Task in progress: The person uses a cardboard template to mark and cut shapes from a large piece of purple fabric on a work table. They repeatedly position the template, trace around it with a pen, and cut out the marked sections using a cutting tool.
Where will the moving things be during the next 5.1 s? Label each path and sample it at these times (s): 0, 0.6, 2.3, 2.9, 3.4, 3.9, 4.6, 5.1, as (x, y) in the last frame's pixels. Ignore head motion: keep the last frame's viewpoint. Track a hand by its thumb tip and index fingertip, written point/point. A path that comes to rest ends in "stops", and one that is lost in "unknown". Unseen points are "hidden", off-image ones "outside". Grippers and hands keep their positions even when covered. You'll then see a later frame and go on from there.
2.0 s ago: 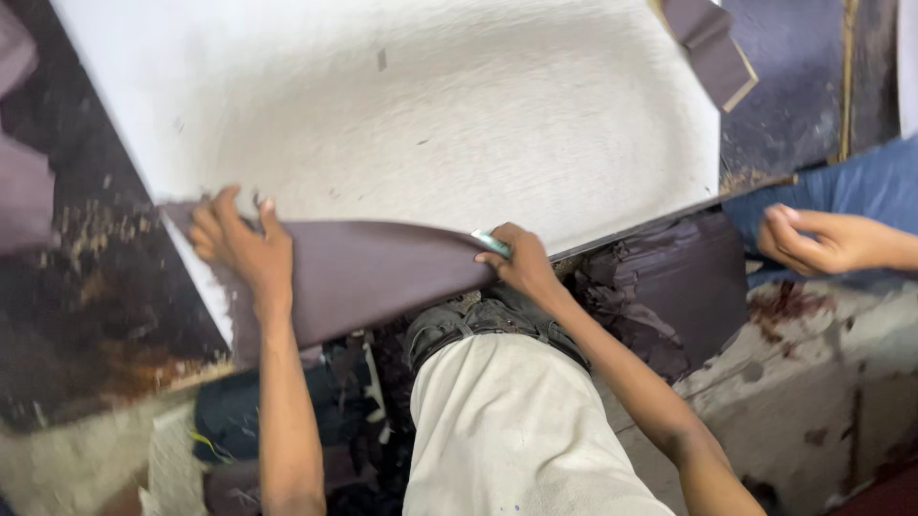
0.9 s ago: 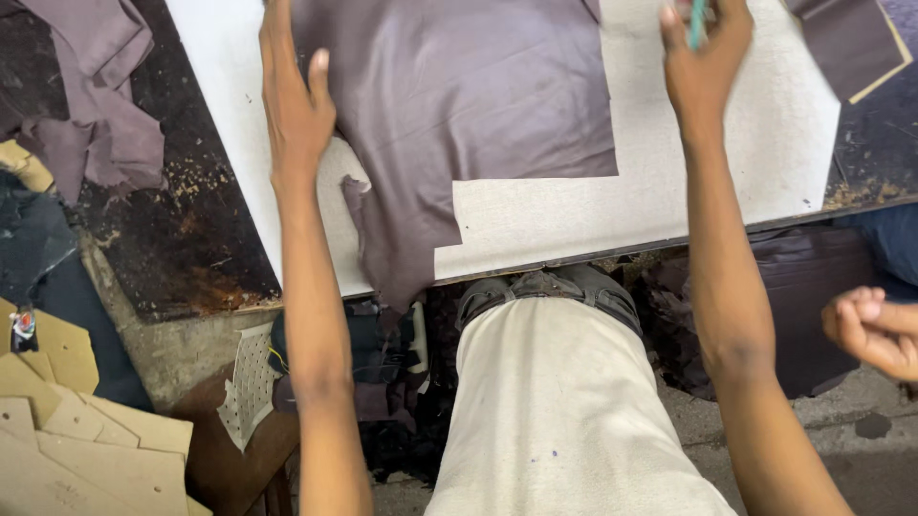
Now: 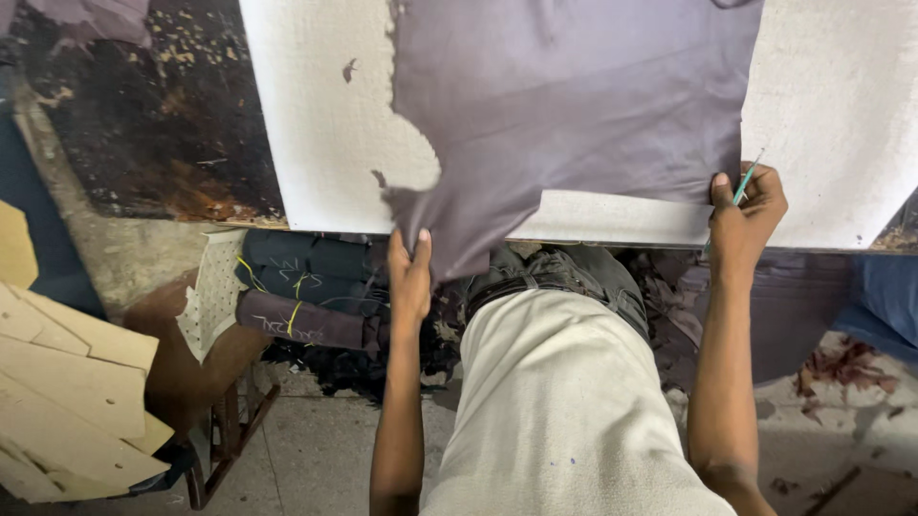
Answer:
large purple fabric sheet: (559, 93) (578, 91) (555, 105) (565, 99) (580, 80) stops
yellow cardboard template: hidden hidden hidden (718, 127) (637, 150) (639, 162) (644, 174) (632, 163)
teal-handled cutting knife: (744, 182) (734, 201) (741, 211) (831, 192) (738, 191) (729, 204) (739, 215) (727, 208)
left hand: (425, 232)/(424, 229) (486, 159)/(454, 123) outside (550, 183)/(527, 143) (522, 211)/(519, 178) (533, 206)/(533, 171) (548, 132)/(560, 94) (524, 200)/(524, 168)
right hand: (718, 178)/(727, 183) (714, 193)/(706, 205) (708, 195)/(720, 186) (792, 165)/(803, 166) (704, 180)/(719, 177) (695, 204)/(716, 186) (702, 211)/(722, 199) (693, 203)/(720, 190)

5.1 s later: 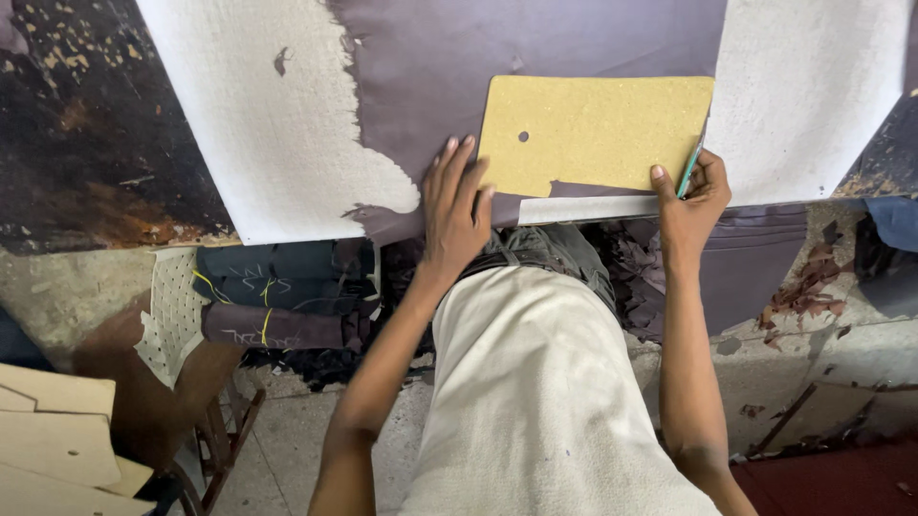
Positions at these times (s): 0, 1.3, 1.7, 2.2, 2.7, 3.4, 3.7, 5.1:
yellow cardboard template: (594, 133) (568, 130) (567, 130) (567, 129) (572, 130) (597, 126) (602, 128) (568, 138)
teal-handled cutting knife: (690, 171) (670, 195) (672, 198) (671, 202) (672, 200) (701, 183) (664, 110) (701, 106)
left hand: (487, 183)/(483, 149) (468, 189)/(466, 173) (466, 190)/(467, 177) (468, 190)/(469, 178) (467, 189)/(473, 177) (492, 191)/(490, 170) (566, 184)/(556, 126) (628, 181)/(652, 101)
right hand: (656, 168)/(682, 153) (641, 190)/(653, 189) (643, 192)/(655, 193) (645, 192)/(655, 196) (647, 190)/(656, 182) (674, 185)/(685, 173) (661, 129)/(663, 99) (701, 116)/(706, 95)

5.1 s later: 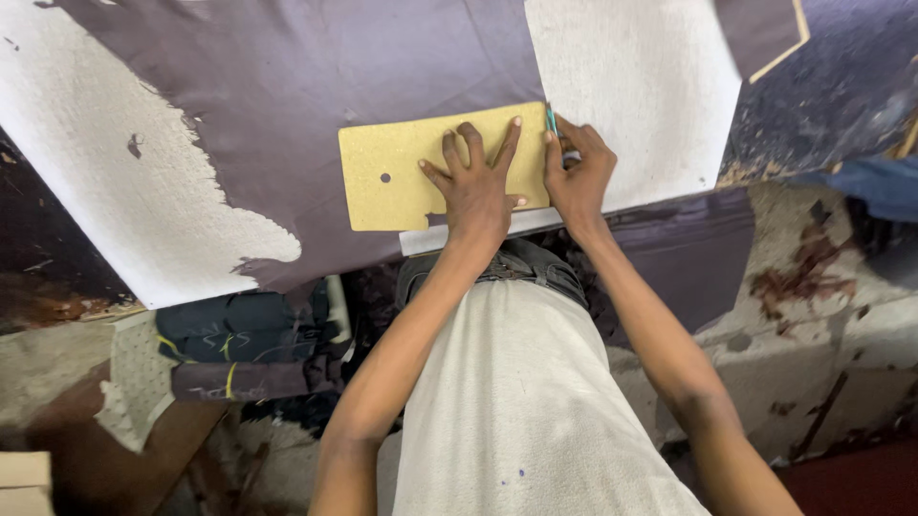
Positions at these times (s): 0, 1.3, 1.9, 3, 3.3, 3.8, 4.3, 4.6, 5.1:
yellow cardboard template: (445, 169) (445, 155) (473, 165) (465, 166) (462, 166) (460, 168) (463, 169) (464, 164) (451, 160)
teal-handled cutting knife: (551, 123) (478, 235) (353, 167) (468, 233) (494, 248) (442, 246) (447, 255) (491, 223) (577, 214)
left hand: (516, 200)/(509, 125) (429, 161)/(411, 107) (448, 143)/(435, 126) (434, 148)/(436, 131) (438, 131)/(432, 120) (417, 197)/(434, 130) (404, 182)/(439, 127) (409, 187)/(439, 128) (390, 184)/(434, 128)
right hand: (552, 132)/(553, 113) (465, 231)/(455, 215) (343, 150)/(348, 133) (383, 253)/(371, 230) (436, 250)/(428, 234) (441, 243)/(444, 222) (456, 261)/(448, 237) (479, 231)/(448, 208) (539, 231)/(511, 206)

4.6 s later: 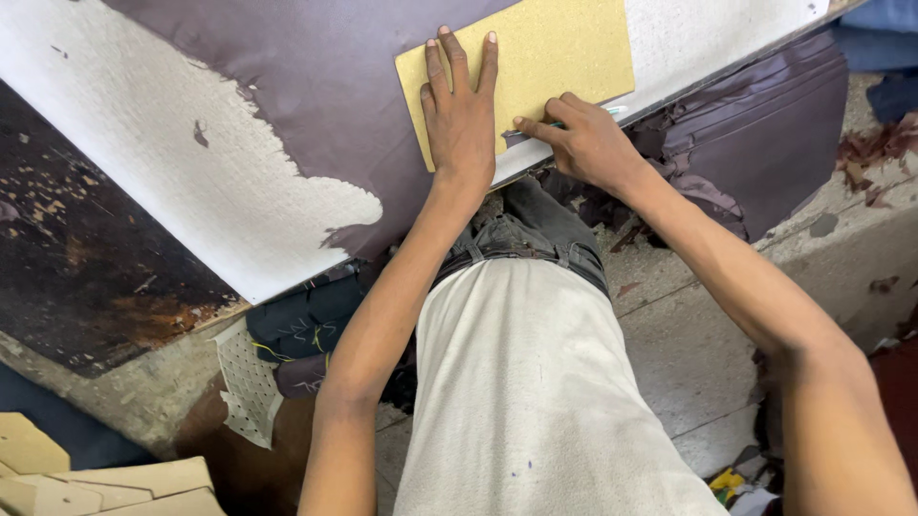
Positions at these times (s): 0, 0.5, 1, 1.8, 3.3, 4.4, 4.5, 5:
large purple fabric sheet: (351, 43) (351, 43) (351, 43) (351, 43) (351, 43) outside (409, 14) (440, 45)
yellow cardboard template: (519, 69) (503, 71) (491, 65) (493, 65) outside hidden hidden hidden
teal-handled cutting knife: (567, 123) (657, 91) (667, 89) (658, 96) (691, 57) outside outside outside
left hand: (463, 115)/(487, 32) (443, 118)/(479, 37) (436, 138)/(469, 40) (450, 139)/(467, 40) (429, 90)/(458, 48) (396, 183)/(394, 200) (407, 196)/(405, 213) (430, 189)/(404, 181)
right hand: (553, 138)/(516, 120) (614, 125)/(580, 103) (666, 93)/(655, 88) (667, 102)/(667, 108) (652, 80)/(645, 70) outside outside outside

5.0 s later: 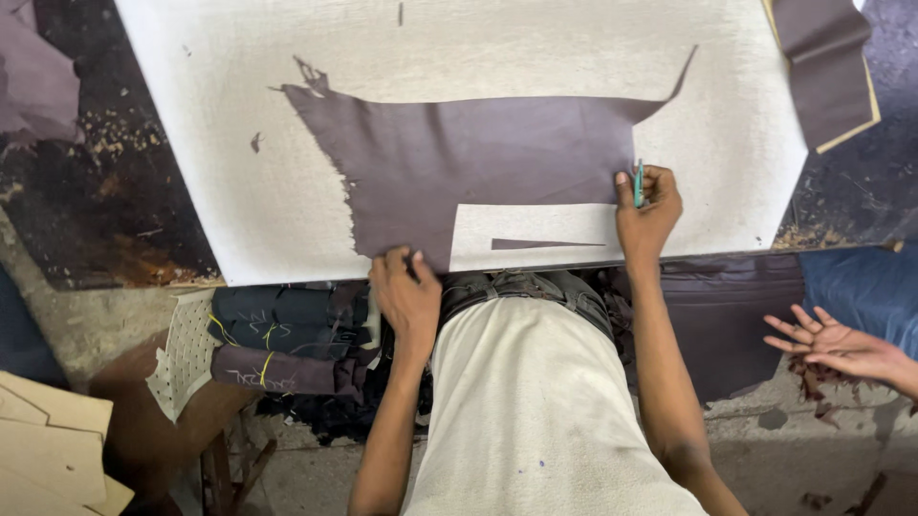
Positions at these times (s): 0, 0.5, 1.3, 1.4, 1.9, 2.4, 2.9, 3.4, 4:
large purple fabric sheet: (473, 155) (488, 151) (397, 149) stops
yellow cardboard template: hidden hidden outside outside (514, 157) (520, 155) stops
teal-handled cutting knife: (638, 183) (639, 197) (635, 196) (636, 193) (628, 212) (630, 209) (635, 216) stops
left hand: (421, 258)/(403, 244) (449, 92)/(432, 42) outside outside (432, 187)/(424, 174) (428, 211)/(421, 183) stops
right hand: (619, 174)/(630, 177) (624, 184)/(637, 182) (618, 187)/(629, 185) (618, 184)/(628, 184) (607, 196)/(613, 183) (605, 201)/(611, 190) (610, 205)/(615, 192) stops

